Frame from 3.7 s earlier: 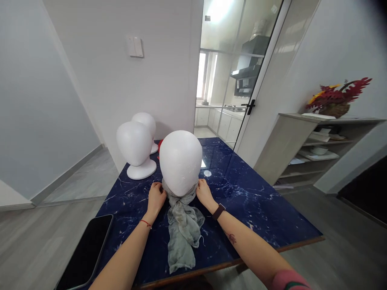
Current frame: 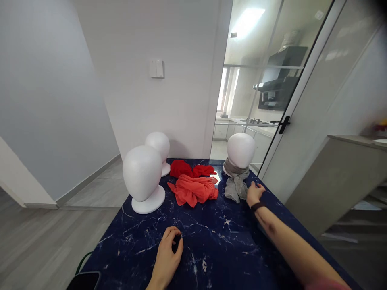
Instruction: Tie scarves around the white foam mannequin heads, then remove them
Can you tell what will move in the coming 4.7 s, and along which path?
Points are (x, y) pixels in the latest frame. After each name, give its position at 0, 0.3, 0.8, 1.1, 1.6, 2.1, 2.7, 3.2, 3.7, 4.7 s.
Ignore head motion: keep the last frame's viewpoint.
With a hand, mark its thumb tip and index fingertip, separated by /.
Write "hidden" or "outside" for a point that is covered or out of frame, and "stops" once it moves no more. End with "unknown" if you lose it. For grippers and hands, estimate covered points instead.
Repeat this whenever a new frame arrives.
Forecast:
white foam mannequin head: (143, 175) (143, 175) (153, 177) (160, 179) (180, 199) (179, 201) (181, 205) stops
coral red scarf: (193, 190) (193, 190) (192, 204) (262, 248) (345, 280) (287, 268) outside hidden hidden outside
left hand: (183, 239)/(185, 237) (155, 217)/(143, 214) unknown
right hand: (252, 181)/(251, 179) (206, 210)/(207, 194) (203, 201)/(197, 193) (261, 224)/(257, 216) (339, 245)/(322, 240) (287, 235)/(285, 232) (223, 258)/(227, 246) (246, 284)/(234, 276) outside/(244, 289) outside/(210, 280)

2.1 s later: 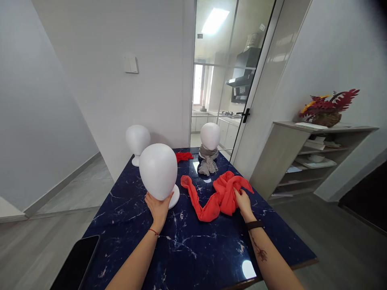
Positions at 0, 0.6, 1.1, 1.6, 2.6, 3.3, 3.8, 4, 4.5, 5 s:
coral red scarf: (223, 196) (223, 195) (224, 199) (201, 223) (173, 225) (186, 232) (189, 216) (191, 205) (181, 240) (184, 262)
left hand: (172, 192)/(153, 187) (172, 194)/(151, 189) (175, 223)/(166, 208) (158, 232)/(163, 239) (82, 243)/(88, 238) (164, 245)/(159, 218) (147, 224)/(158, 216) (152, 229)/(162, 219) (167, 243)/(181, 226) (160, 280)/(159, 279)
right hand: (234, 187)/(234, 187) (193, 208)/(197, 201) (201, 209)/(196, 210) (208, 231)/(203, 217) (190, 225)/(183, 218) (196, 211)/(195, 220) (230, 224)/(225, 215) (233, 186)/(229, 179) (184, 253)/(177, 238) (217, 253)/(202, 243)

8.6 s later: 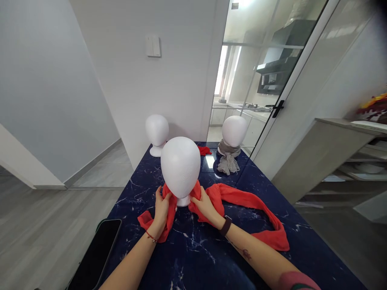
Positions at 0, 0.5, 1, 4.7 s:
coral red scarf: (209, 197) (207, 207) (206, 218) (169, 179)

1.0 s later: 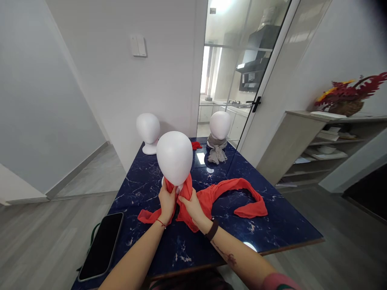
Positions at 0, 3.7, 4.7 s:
coral red scarf: (201, 200) (166, 168) (174, 192)
left hand: (177, 184)/(167, 175) (169, 186)/(170, 183) (163, 184)/(164, 179)
right hand: (180, 198)/(184, 186) (146, 138)/(142, 132) (195, 155)/(195, 155)

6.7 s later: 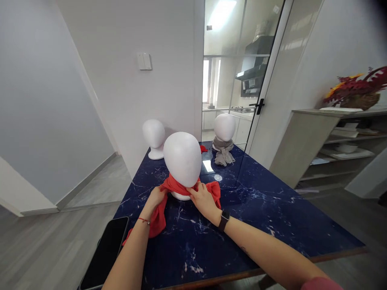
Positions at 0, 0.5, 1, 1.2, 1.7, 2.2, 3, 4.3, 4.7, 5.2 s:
coral red scarf: (180, 190) (181, 189) (184, 191) (186, 191) (186, 197) (186, 198) (189, 202) (188, 208) (187, 211) (185, 211)
left hand: (169, 187)/(168, 187) (166, 180)/(168, 183) (186, 200)/(188, 201) (189, 197)/(189, 200) (188, 200)/(187, 207) (187, 201)/(187, 203) (185, 199)/(189, 204) (190, 197)/(197, 201) (186, 193)/(191, 207) (188, 201)/(187, 208)
right hand: (192, 194)/(186, 187) (193, 194)/(187, 188) (191, 194)/(185, 189) (193, 198)/(185, 189) (192, 198)/(191, 195) (192, 205)/(189, 197) (188, 204)/(187, 200) (185, 207)/(191, 199) (190, 204)/(186, 201) (193, 199)/(187, 201)

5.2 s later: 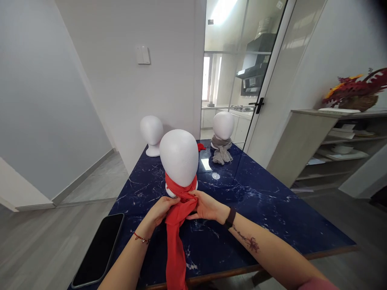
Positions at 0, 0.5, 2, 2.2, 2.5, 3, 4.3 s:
coral red scarf: (181, 209) (181, 208) (178, 208) (188, 199) (185, 199) stops
left hand: (184, 199)/(183, 206) (185, 199)/(181, 204) (186, 201)/(183, 207) (183, 202)/(182, 203) (181, 200)/(182, 202) stops
right hand: (189, 197)/(183, 199) (194, 204)/(188, 200) (181, 216)/(177, 218) (192, 194)/(191, 201) (189, 197)/(187, 199) (188, 196)/(188, 197) (186, 192)/(189, 206)

